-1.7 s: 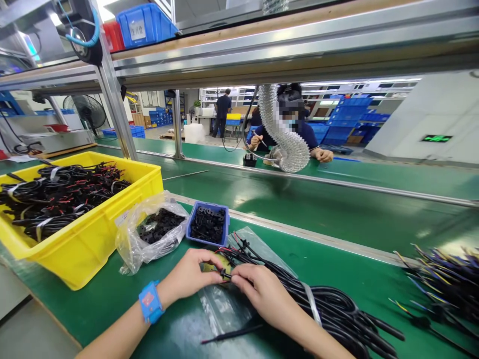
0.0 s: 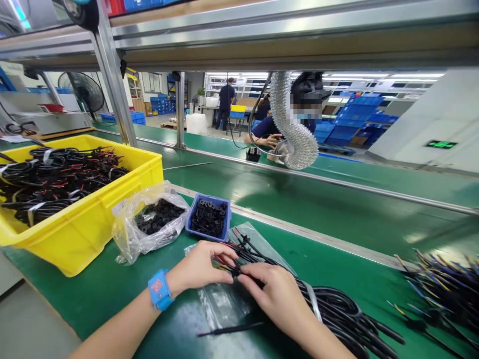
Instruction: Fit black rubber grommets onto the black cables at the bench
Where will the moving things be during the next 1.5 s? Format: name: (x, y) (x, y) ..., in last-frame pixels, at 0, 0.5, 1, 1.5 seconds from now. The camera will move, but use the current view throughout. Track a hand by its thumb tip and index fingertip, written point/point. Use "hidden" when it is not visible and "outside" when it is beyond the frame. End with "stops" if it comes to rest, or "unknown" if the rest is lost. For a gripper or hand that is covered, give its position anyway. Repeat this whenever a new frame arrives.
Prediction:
left hand: (235, 284)/(239, 261) (213, 225)/(219, 222) (212, 220)/(216, 225) (193, 255)/(200, 261)
right hand: (242, 273)/(237, 281) (247, 266)/(247, 282) (254, 276)/(251, 285) (252, 281)/(248, 294)

